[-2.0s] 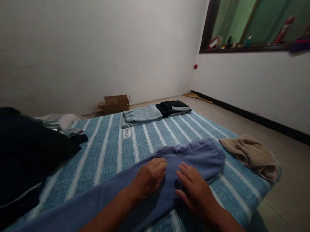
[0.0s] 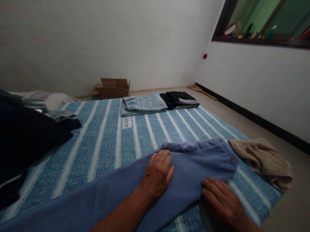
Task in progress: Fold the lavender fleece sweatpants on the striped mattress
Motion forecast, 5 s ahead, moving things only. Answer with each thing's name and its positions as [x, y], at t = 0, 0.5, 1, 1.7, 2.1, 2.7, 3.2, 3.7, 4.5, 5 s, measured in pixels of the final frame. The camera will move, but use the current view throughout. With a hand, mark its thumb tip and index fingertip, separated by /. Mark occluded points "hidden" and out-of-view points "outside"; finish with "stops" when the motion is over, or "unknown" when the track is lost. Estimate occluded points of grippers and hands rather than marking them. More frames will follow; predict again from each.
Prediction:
lavender fleece sweatpants: [177, 179] [177, 179] [177, 178] [179, 173] [179, 173] [178, 173] [179, 171] [178, 168] stops
left hand: [172, 167]/[173, 159] [172, 169]/[173, 158] [170, 170]/[173, 158] [172, 169]/[173, 158] [171, 169]/[172, 159] [169, 169]/[172, 155] [169, 167]/[170, 153] stops
right hand: [213, 198]/[203, 194] [210, 197]/[201, 194] [177, 152]/[169, 154] [170, 150]/[166, 152] [168, 150]/[171, 148] [165, 148]/[160, 145] [163, 145]/[161, 139] [170, 149]/[178, 146] [189, 150]/[195, 145] [198, 149]/[203, 145]

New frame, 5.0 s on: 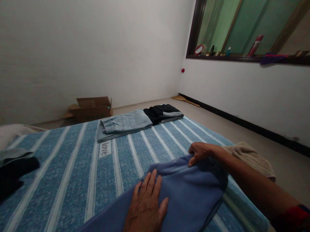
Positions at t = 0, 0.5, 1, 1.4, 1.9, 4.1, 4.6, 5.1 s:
lavender fleece sweatpants: [172, 195] [171, 194] [168, 191] [160, 186] [169, 182] [167, 183] [167, 185] [166, 185]
left hand: [161, 198]/[162, 178] [162, 197]/[162, 177] [160, 196]/[159, 177] [196, 185]/[198, 175] [216, 196]/[213, 176] [214, 176]/[219, 165] [217, 190]/[219, 177] [207, 176]/[212, 169]
right hand: [189, 167]/[194, 160] [193, 165]/[195, 158] [209, 146]/[210, 150] [215, 154]/[215, 160] [215, 159]/[213, 160] [199, 164]/[200, 168] [214, 156]/[208, 158] [213, 164]/[208, 157]

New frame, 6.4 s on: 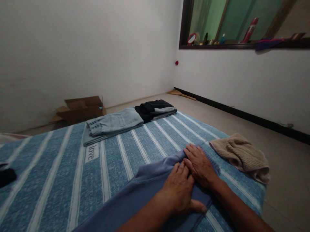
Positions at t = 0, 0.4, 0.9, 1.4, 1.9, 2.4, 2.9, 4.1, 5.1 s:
left hand: [209, 213]/[197, 169] [175, 195]/[168, 167] [173, 197]/[170, 169] [172, 202]/[170, 169] unknown
right hand: [186, 160]/[182, 151] [182, 168]/[184, 150] [184, 172]/[183, 155] [182, 173]/[182, 155] stops

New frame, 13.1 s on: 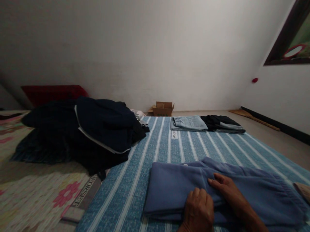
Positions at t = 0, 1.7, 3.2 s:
left hand: [210, 203]/[210, 206] [206, 196]/[209, 204] [190, 205]/[196, 197]

